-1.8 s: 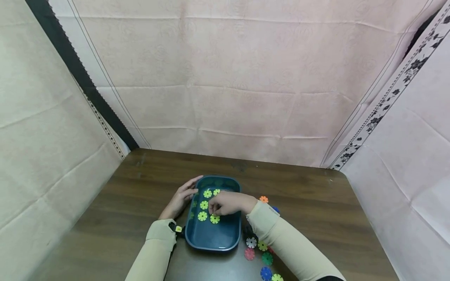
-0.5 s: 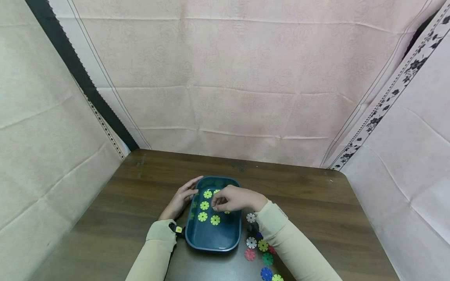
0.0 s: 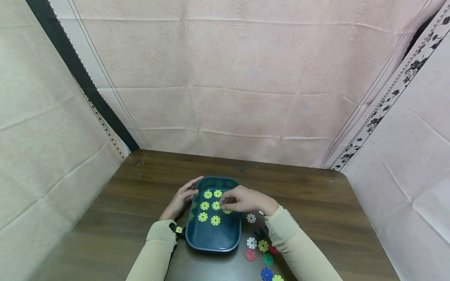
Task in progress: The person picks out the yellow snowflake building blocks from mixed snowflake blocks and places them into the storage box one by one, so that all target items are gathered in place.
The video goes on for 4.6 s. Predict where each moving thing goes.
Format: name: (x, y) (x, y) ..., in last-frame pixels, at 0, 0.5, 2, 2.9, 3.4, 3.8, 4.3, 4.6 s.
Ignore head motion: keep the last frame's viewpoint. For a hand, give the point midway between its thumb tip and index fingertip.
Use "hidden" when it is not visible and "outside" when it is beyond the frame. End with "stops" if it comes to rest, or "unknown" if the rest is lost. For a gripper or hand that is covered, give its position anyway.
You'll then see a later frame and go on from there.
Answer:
yellow snowflake block: (263, 246) (263, 246) (263, 242) (263, 241) (263, 240) (264, 237) (264, 233) (264, 232)
right hand: (219, 208) (235, 207) (258, 242) (263, 241) (262, 241) (262, 238) (264, 232) (264, 232)

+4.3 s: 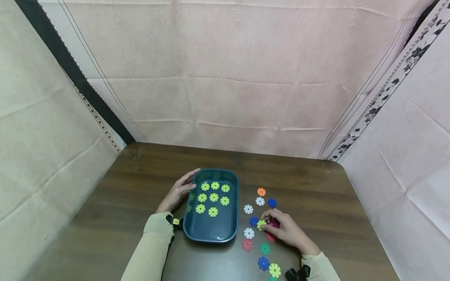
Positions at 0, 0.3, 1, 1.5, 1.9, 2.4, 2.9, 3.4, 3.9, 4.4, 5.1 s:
yellow snowflake block: (261, 225) (261, 224) (261, 223) (255, 216) (249, 209) (234, 201) (225, 205) (225, 210) stops
right hand: (260, 224) (260, 224) (260, 222) (254, 214) (248, 207) (232, 201) (220, 205) (219, 209) (218, 206) (220, 195) (248, 188)

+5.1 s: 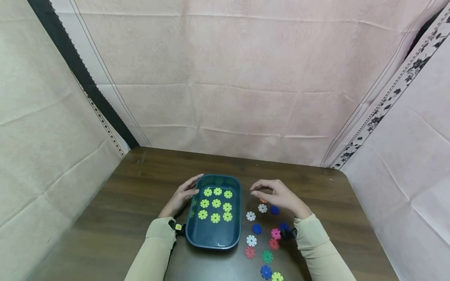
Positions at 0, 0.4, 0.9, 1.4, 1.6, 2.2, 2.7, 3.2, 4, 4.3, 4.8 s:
yellow snowflake block: (277, 277) (277, 277) (277, 277) (277, 276) (277, 275) (271, 256) (273, 255) (275, 253) (275, 246) (273, 240) (268, 229)
right hand: (251, 193) (262, 200) (276, 238) (277, 266) (276, 265) (270, 251) (272, 255) (274, 252) (276, 243) (274, 237) (269, 226)

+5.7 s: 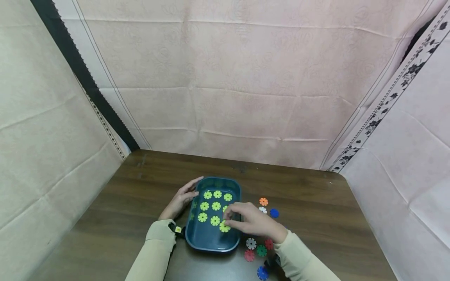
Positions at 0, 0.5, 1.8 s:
yellow snowflake block: (224, 226) (204, 231) (202, 231)
right hand: (223, 223) (202, 224) (199, 221)

